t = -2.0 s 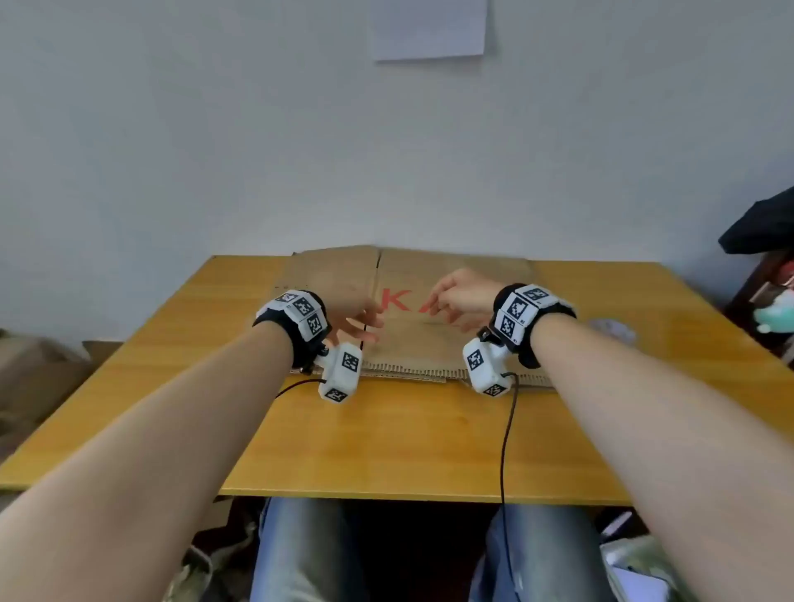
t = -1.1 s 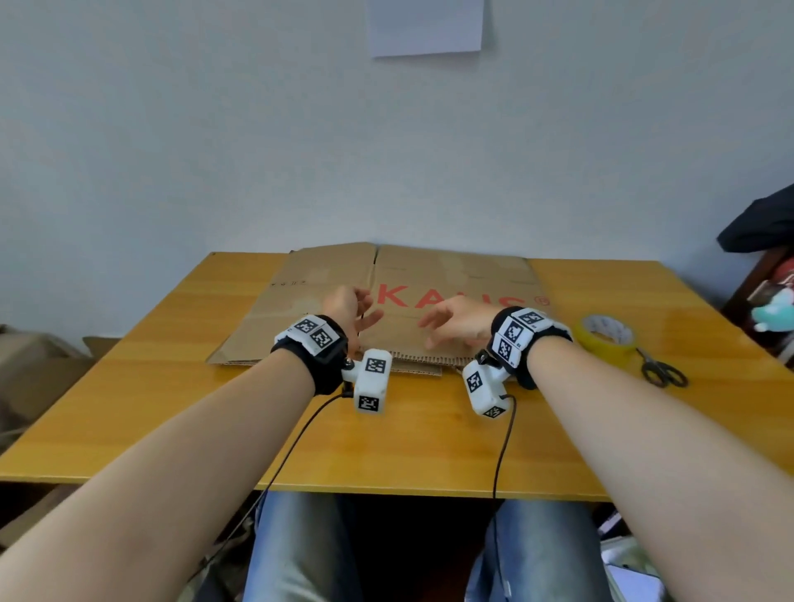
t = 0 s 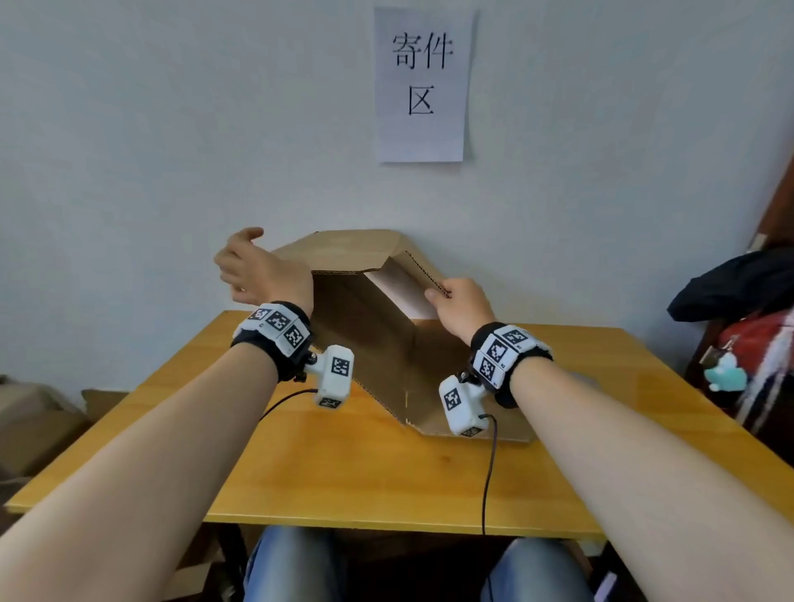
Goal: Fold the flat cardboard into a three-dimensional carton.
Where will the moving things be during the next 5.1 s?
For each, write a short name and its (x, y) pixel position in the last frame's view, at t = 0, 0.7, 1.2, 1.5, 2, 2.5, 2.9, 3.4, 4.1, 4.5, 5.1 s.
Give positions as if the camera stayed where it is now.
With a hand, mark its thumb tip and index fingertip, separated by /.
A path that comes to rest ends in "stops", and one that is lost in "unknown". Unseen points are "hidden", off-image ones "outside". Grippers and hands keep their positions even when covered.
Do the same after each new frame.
brown cardboard carton: (391, 333) (426, 315) (433, 313) (446, 314) (425, 306) (431, 243) (443, 298) (436, 292) (445, 269) stops
left hand: (274, 283)/(255, 234) (344, 285)/(336, 266) (361, 363)/(368, 343) (364, 377)/(362, 350) (356, 372)/(363, 374) (347, 286)/(354, 301) (349, 190)/(345, 150) (382, 181)/(376, 161) (419, 197)/(417, 179) (400, 211)/(416, 201) (414, 167)/(420, 193)
right hand: (433, 291)/(440, 311) (513, 261)/(505, 273) (484, 390)/(502, 383) (483, 409)/(493, 405) (496, 400)/(501, 390) (541, 305)/(541, 310) (549, 206)/(554, 170) (533, 187)/(514, 178) (529, 176)/(521, 139) (441, 226)/(434, 218) (384, 265)/(388, 248)

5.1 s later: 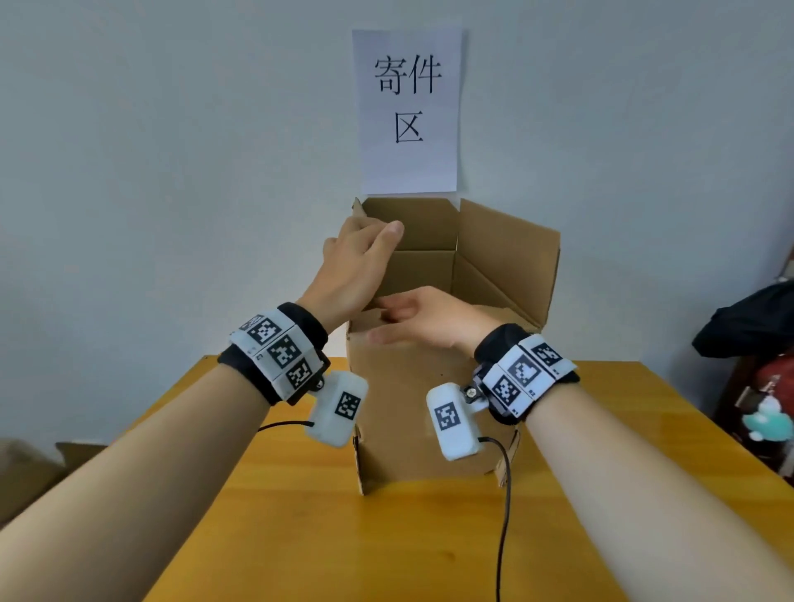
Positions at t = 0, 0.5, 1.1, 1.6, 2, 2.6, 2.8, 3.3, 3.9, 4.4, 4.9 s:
brown cardboard carton: (434, 348) (419, 358) (427, 341) (442, 327) (441, 327) (436, 333) (434, 339) (427, 342) (429, 341) (427, 350) (426, 349)
left hand: (394, 220)/(405, 247) (325, 182)/(341, 194) (298, 257)/(278, 241) (317, 249)/(329, 265) (308, 249)/(330, 279) (314, 269)/(294, 272) (317, 277)/(277, 276) (315, 281)/(286, 269) (406, 214)/(393, 192) (412, 248)/(390, 253) (404, 249)/(388, 263)
right hand: (362, 337)/(371, 307) (379, 337)/(377, 349) (553, 311)/(537, 292) (567, 302)/(564, 273) (576, 283)/(572, 273) (569, 278)/(564, 278) (555, 294)/(566, 281) (493, 291)/(478, 299) (441, 297)/(461, 297) (441, 294)/(459, 298) (455, 282)/(452, 284)

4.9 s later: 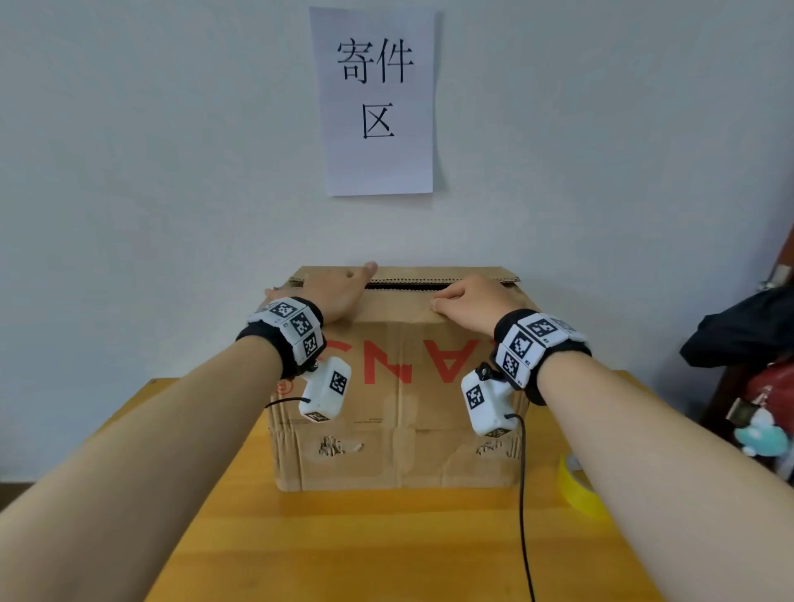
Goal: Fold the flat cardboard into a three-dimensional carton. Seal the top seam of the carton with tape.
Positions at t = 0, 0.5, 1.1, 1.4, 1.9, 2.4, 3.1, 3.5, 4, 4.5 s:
yellow tape roll: (586, 485) (586, 485) (586, 485) (586, 485) (583, 474) (550, 258) (398, 261) stops
left hand: (372, 261)/(355, 276) (389, 265)/(367, 282) (416, 284)/(375, 274) (423, 278)/(367, 270) (430, 279)/(371, 272) (401, 266)/(382, 272) (380, 231)/(362, 240) (388, 235)/(372, 241) (396, 250)/(375, 237) (392, 243)/(374, 237)
right hand: (431, 299)/(428, 300) (466, 273)/(456, 280) (543, 429)/(541, 434) (547, 443)/(549, 436) (559, 450)/(561, 457) (543, 262)/(569, 245) (408, 239)/(405, 256) (406, 246)/(405, 260) (403, 246)/(401, 261) (404, 260)/(395, 260)

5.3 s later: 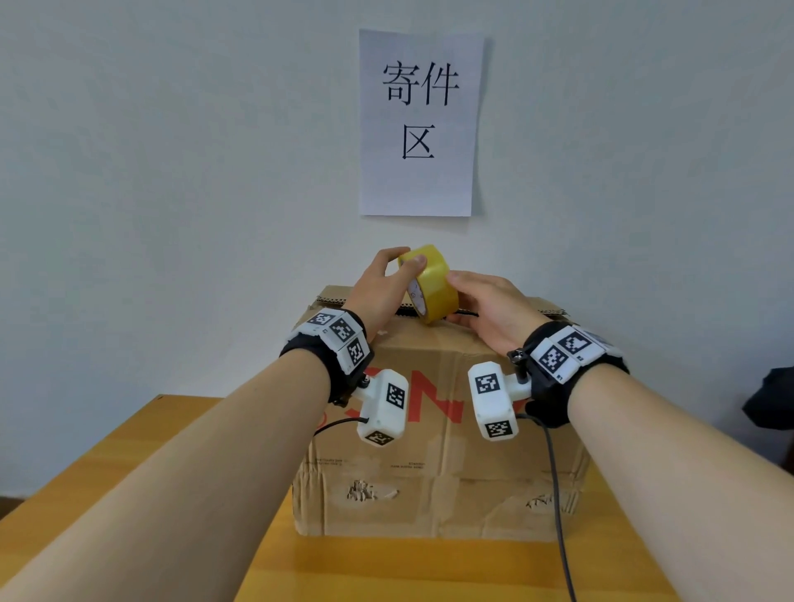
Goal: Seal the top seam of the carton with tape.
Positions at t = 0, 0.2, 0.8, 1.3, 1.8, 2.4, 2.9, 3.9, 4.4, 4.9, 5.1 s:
yellow tape roll: (429, 284) (428, 284) (428, 285) (427, 285) (421, 283) (424, 283) (425, 282) (443, 289) stops
left hand: (422, 253)/(411, 247) (423, 253)/(412, 248) (422, 253)/(414, 253) (426, 250)/(418, 250) (416, 250)/(411, 249) (417, 250)/(413, 247) (416, 249)/(410, 246) (418, 263)/(416, 255) (423, 257)/(425, 259) stops
right hand: (445, 281)/(432, 279) (445, 285)/(432, 281) (436, 284)/(428, 277) (431, 292)/(427, 273) (429, 300)/(422, 275) (432, 287)/(426, 275) (430, 318)/(423, 282) (431, 268)/(421, 275) (435, 279)/(428, 292) (436, 275)/(427, 303) (438, 274)/(428, 303)

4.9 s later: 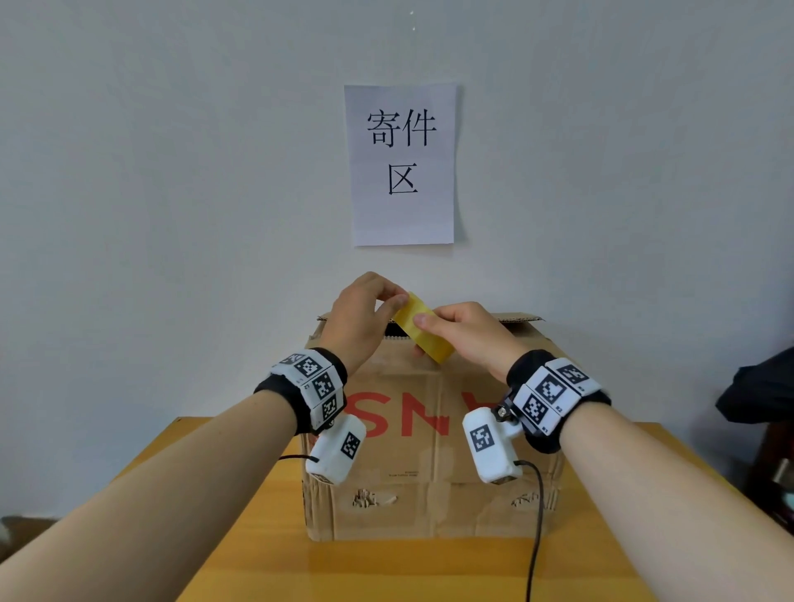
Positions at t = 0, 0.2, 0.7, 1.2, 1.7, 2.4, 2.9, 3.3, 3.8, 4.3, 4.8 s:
left hand: (402, 294)/(405, 300) (401, 294)/(404, 300) (403, 300)/(402, 263) (399, 295)/(401, 304) (404, 297)/(405, 301) (405, 301)/(412, 301) (401, 294)/(406, 303) (398, 303)/(398, 299) (409, 297)/(409, 301) (402, 280)/(401, 285) (399, 269)/(401, 276)
right hand: (416, 313)/(410, 336) (417, 312)/(411, 336) (416, 311)/(411, 338) (419, 315)/(413, 338) (423, 311)/(415, 337) (425, 312)/(416, 334) (420, 314)/(415, 342) (414, 317)/(412, 351) (414, 334)/(439, 361) (396, 323)/(418, 355) (407, 329)/(406, 351)

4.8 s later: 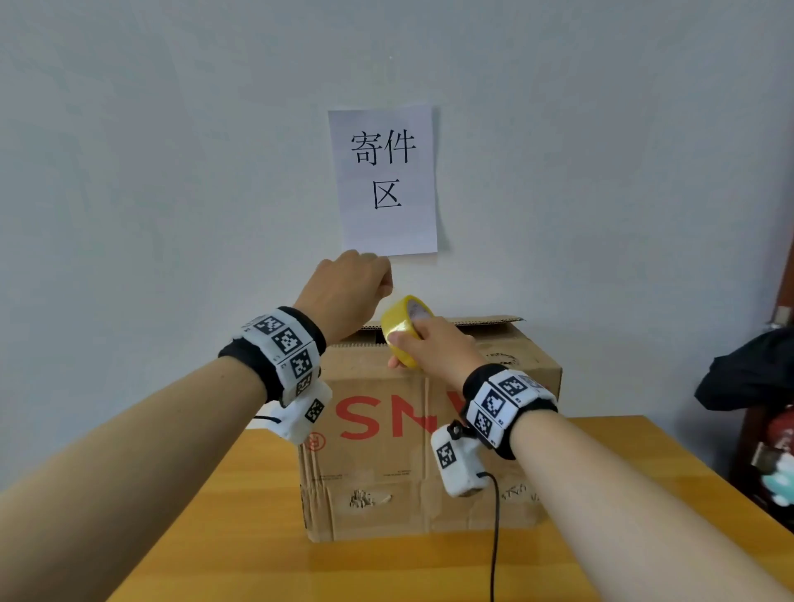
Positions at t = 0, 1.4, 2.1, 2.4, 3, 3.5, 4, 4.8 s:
yellow tape roll: (408, 330) (413, 331) (407, 282) (393, 270) (408, 317) (405, 289) (403, 317) (401, 319)
left hand: (381, 278)/(384, 285) (334, 233)/(335, 241) (276, 259)/(279, 268) (277, 276)/(281, 282) (303, 317)/(305, 321) (299, 307)/(301, 311) (307, 324)/(303, 327) (284, 342)/(279, 345)
right hand: (392, 333)/(393, 354) (401, 324)/(416, 358) (433, 282)/(432, 265) (401, 245)/(432, 273) (412, 308)/(428, 293) (428, 292)/(432, 298) (423, 322)/(431, 324) (424, 318)/(427, 321)

